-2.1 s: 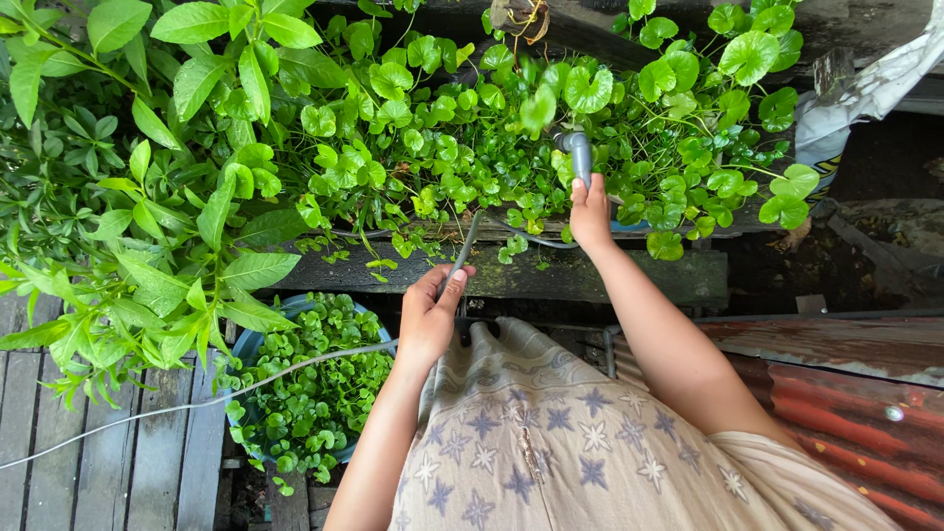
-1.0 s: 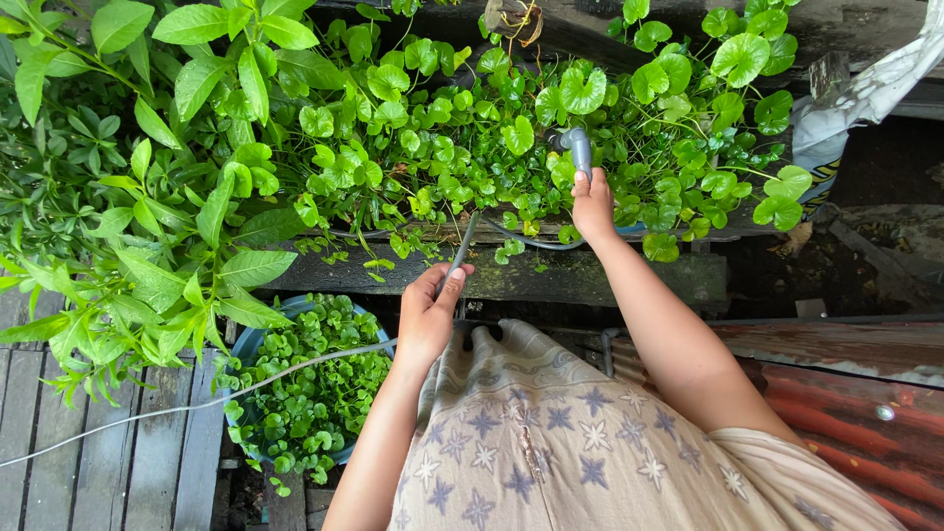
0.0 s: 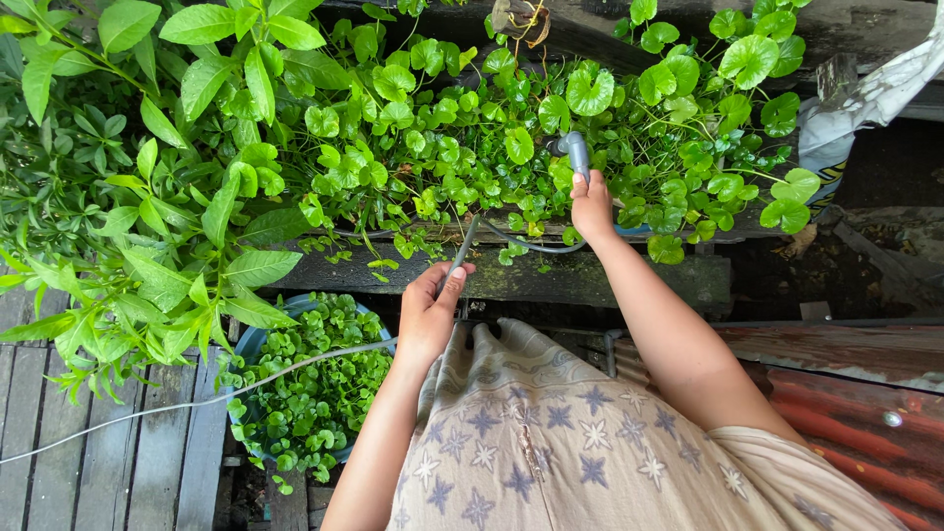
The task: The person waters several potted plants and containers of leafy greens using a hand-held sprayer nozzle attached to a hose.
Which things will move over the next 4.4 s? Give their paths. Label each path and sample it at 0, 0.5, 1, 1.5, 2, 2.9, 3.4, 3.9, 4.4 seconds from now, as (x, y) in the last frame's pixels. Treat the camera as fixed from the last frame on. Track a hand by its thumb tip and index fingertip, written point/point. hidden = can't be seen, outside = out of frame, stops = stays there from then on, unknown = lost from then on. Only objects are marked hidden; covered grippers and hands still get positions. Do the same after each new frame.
gray sprayer nozzle: (578, 152) (578, 124) (577, 132) (582, 138) (582, 134) (583, 113) (587, 117) (570, 122) (575, 105)
right hand: (578, 173)/(580, 183) (580, 143)/(582, 154) (580, 148)/(583, 157) (584, 154)/(587, 165) (586, 152)/(592, 159) (588, 130)/(593, 139) (595, 131)/(600, 142) (580, 136)/(588, 146) (582, 122)/(590, 132)

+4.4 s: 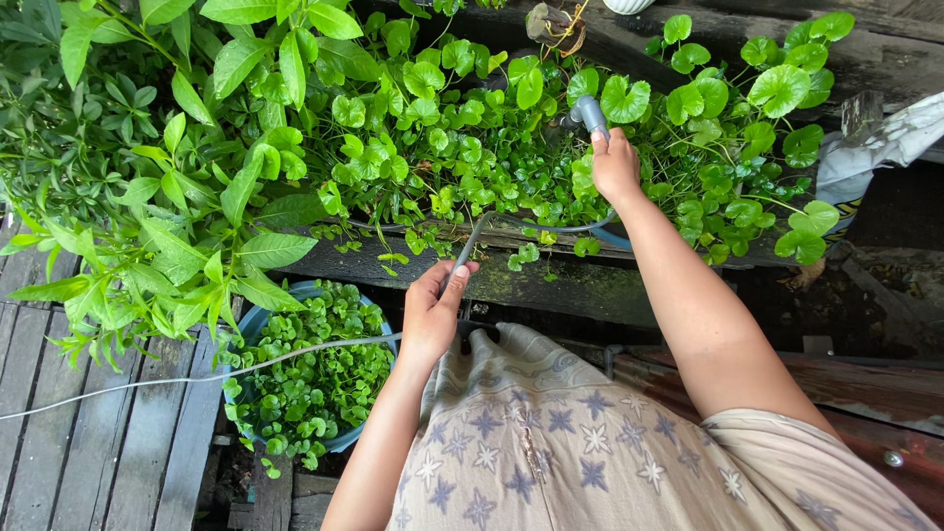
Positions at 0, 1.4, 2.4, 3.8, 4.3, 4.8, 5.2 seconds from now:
gray sprayer nozzle: (592, 115) (585, 146) (596, 156) (592, 159) (595, 141) (600, 134) (600, 134)
right hand: (597, 133)/(604, 143) (591, 163)/(599, 168) (598, 173)/(604, 181) (594, 174)/(599, 182) (596, 157)/(603, 163) (602, 151)/(610, 157) (604, 150)/(610, 157)

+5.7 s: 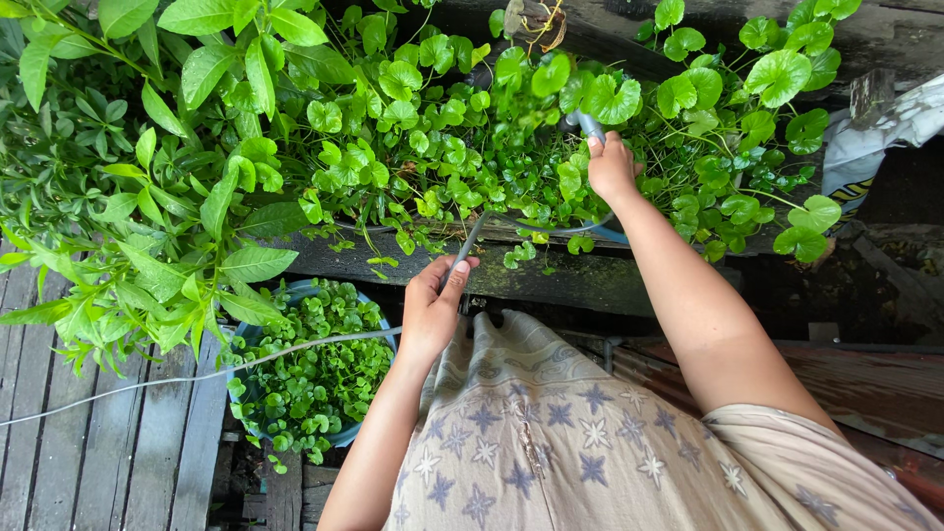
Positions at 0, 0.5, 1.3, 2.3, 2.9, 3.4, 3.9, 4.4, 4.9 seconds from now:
gray sprayer nozzle: (588, 125) (564, 121) (582, 123) (578, 72) (571, 85) (573, 85) (557, 91) (558, 81) (581, 111)
thin gray hose: (463, 254) (462, 252) (460, 252) (452, 252) (456, 251) (454, 249) (452, 248) (448, 247) (439, 246)
left hand: (466, 264)/(474, 264) (464, 264)/(471, 264) (464, 262)/(471, 264) (455, 261)/(464, 261) (460, 262)/(467, 262) (457, 260)/(466, 260) (455, 258)/(464, 258) (452, 256)/(461, 256) (442, 255)/(453, 255)
right hand: (594, 139)/(601, 144) (578, 141)/(581, 143) (594, 140)/(602, 145) (585, 95)/(595, 100) (579, 101)/(590, 103) (581, 104)/(592, 105) (567, 108)/(576, 110) (568, 103)/(578, 103) (593, 131)/(606, 142)

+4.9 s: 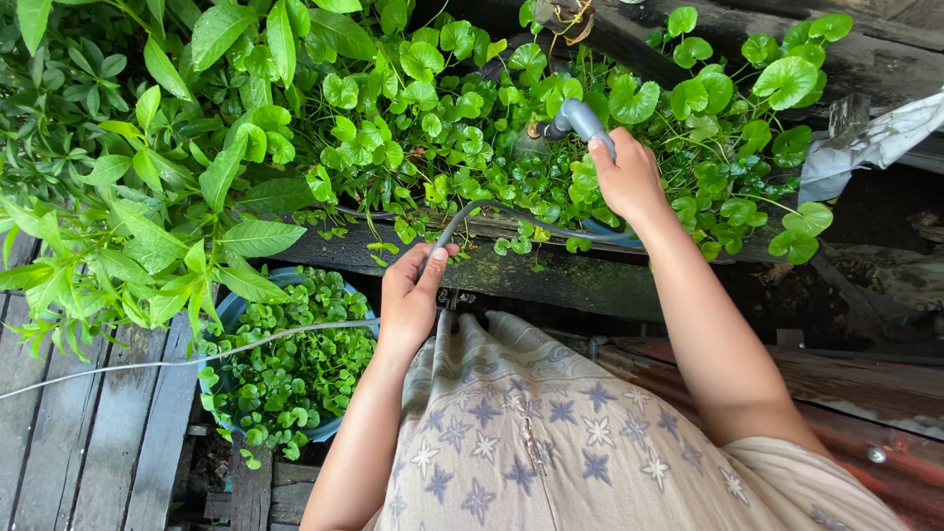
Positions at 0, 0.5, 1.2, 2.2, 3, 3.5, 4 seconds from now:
gray sprayer nozzle: (584, 122) (667, 136) (834, 102) outside outside outside outside
thin gray hose: (441, 243) (450, 245) (473, 212) (530, 185) (528, 195) (522, 197) (506, 202)
left hand: (444, 252)/(454, 254) (449, 256)/(463, 256) (468, 233)/(484, 232) (532, 212)/(542, 209) (532, 221)/(540, 221) (523, 223)/(533, 221) (502, 228)/(518, 227)
right hand: (595, 142)/(606, 154) (677, 161)/(684, 183) (818, 157)/(795, 175) (751, 6)/(742, 29) (729, 3)/(721, 22) (730, 1)/(725, 17) outside/(725, 8)

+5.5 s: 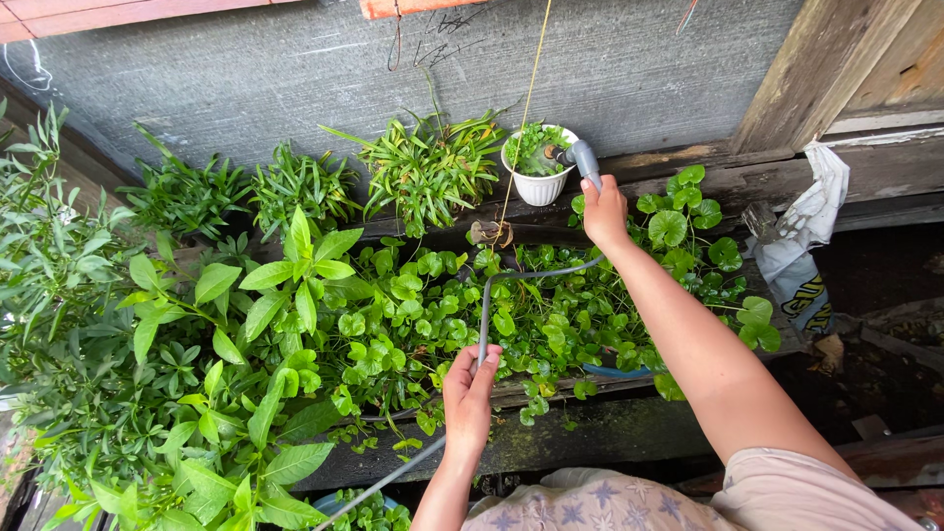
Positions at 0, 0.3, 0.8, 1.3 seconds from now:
thin gray hose: (482, 345) (479, 314) (488, 253) (484, 249)
left hand: (492, 356)/(499, 353) (483, 329)/(494, 330) (491, 261)/(497, 269) (489, 253)/(493, 259)

